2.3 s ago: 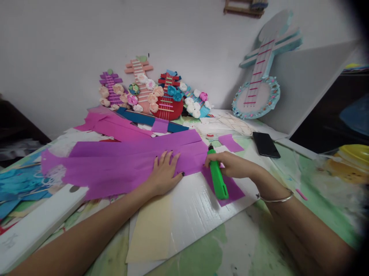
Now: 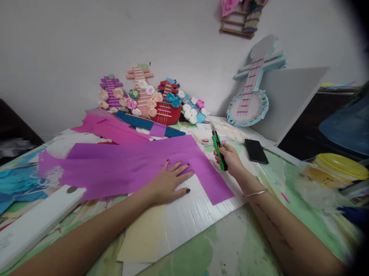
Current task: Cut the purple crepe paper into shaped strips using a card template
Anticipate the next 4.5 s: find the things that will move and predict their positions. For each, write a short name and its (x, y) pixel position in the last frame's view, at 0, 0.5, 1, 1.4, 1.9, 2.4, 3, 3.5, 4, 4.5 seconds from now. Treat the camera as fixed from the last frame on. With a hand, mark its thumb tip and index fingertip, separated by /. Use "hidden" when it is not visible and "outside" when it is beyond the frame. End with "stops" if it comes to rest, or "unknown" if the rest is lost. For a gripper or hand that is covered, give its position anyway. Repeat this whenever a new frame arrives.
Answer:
green utility knife: (219, 150) (219, 151) (221, 160) (221, 166) (218, 168) (215, 165) (217, 166) (217, 168) (219, 172) (223, 173)
right hand: (215, 145)/(219, 147) (214, 150)/(217, 150) (228, 167)/(221, 161) (230, 171)/(227, 166) (226, 172)/(219, 169) (221, 167)/(213, 165) (221, 168)/(212, 167) (223, 172)/(210, 170) (228, 177)/(213, 172) (233, 178)/(218, 172)

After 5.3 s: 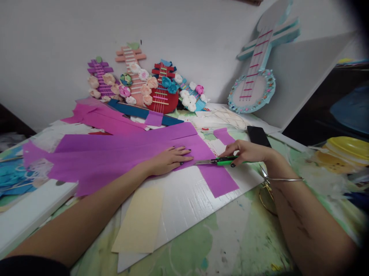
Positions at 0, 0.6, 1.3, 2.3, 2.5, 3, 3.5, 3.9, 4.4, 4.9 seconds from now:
green utility knife: (224, 161) (217, 161) (221, 161) (221, 162) (219, 162) (213, 161) (217, 163) (215, 163) (213, 160) (210, 162)
right hand: (233, 166)/(218, 161) (227, 165)/(212, 160) (229, 167)/(215, 161) (230, 167)/(215, 162) (226, 167)/(212, 161) (222, 165)/(206, 161) (224, 169)/(212, 165) (223, 168)/(210, 163) (222, 163)/(206, 158) (219, 165)/(202, 161)

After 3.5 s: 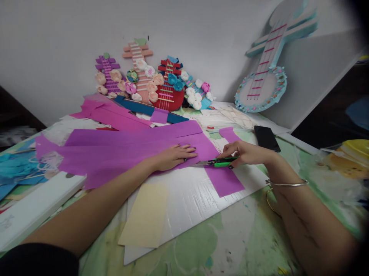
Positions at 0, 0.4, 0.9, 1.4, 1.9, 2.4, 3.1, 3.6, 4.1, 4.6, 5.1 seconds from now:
green utility knife: (223, 163) (221, 162) (219, 159) (216, 161) (218, 163) (218, 163) (221, 163) (217, 163) (219, 164) (214, 164) (218, 164)
right hand: (231, 168)/(217, 164) (229, 167)/(215, 162) (228, 163)/(212, 157) (225, 164)/(208, 160) (225, 170)/(211, 164) (228, 167)/(212, 162) (230, 168)/(214, 164) (227, 168)/(211, 162) (228, 169)/(212, 165) (222, 170)/(207, 164) (227, 169)/(211, 164)

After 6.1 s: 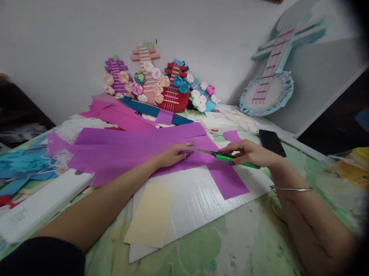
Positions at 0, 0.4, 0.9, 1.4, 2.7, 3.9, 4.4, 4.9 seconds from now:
green utility knife: (229, 158) (237, 155) (238, 154) (239, 150) (240, 151) (239, 153) stops
small purple crepe paper piece: (191, 159) (189, 155) (189, 154) (173, 107) (184, 124) stops
left hand: (188, 155)/(198, 149) (185, 149)/(185, 141) (184, 143)/(184, 140) (175, 97)/(173, 94) (177, 157)/(180, 149) unknown
right hand: (232, 164)/(218, 155) (228, 153)/(222, 150) (230, 151)/(225, 147) (231, 145)/(230, 140) (232, 144)/(235, 145) (230, 147)/(232, 147) stops

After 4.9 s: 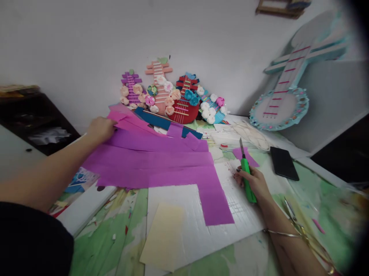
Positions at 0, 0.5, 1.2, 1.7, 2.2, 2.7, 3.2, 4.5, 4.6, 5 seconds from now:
green utility knife: (247, 176) (243, 184) (237, 191) (233, 189) (230, 191) (229, 191) stops
beige card template: (164, 235) (167, 241) (200, 208) (215, 203) (215, 206) stops
left hand: (119, 124)/(119, 123) (164, 275)/(178, 229) (193, 231)/(214, 223) (219, 230)/(216, 210) (202, 220)/(203, 197) (201, 221)/(202, 198) (201, 221)/(203, 197) (201, 220)/(202, 192) (201, 220)/(204, 195) (201, 220)/(203, 196)
right hand: (236, 171)/(239, 169) (231, 181)/(235, 177) (224, 188)/(229, 188) (221, 195)/(226, 190) (221, 199)/(225, 192) (219, 201)/(223, 194) stops

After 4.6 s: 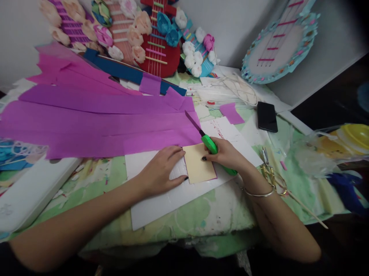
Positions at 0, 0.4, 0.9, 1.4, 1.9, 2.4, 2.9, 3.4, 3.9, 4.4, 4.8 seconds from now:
green utility knife: (213, 148) (212, 149) (212, 148) (213, 148) (212, 148) (212, 148) (211, 149) (211, 148) (212, 148) (211, 147) (228, 144)
left hand: (185, 175)/(188, 154) (185, 176)/(187, 154) (185, 176)/(187, 154) (185, 176)/(187, 154) (185, 176)/(186, 154) (185, 174)/(186, 154) (191, 180)/(186, 154) (192, 180)/(188, 161) (192, 183)/(187, 161) (205, 182)/(198, 162) (205, 182)/(201, 156)
right hand: (204, 158)/(207, 151) (205, 157)/(207, 151) (205, 157)/(207, 151) (205, 156)/(206, 151) (204, 156)/(206, 151) (205, 156)/(205, 151) (204, 157)/(205, 151) (204, 157)/(207, 151) (203, 159)/(210, 152) (202, 158)/(208, 150) (219, 134)/(219, 130)

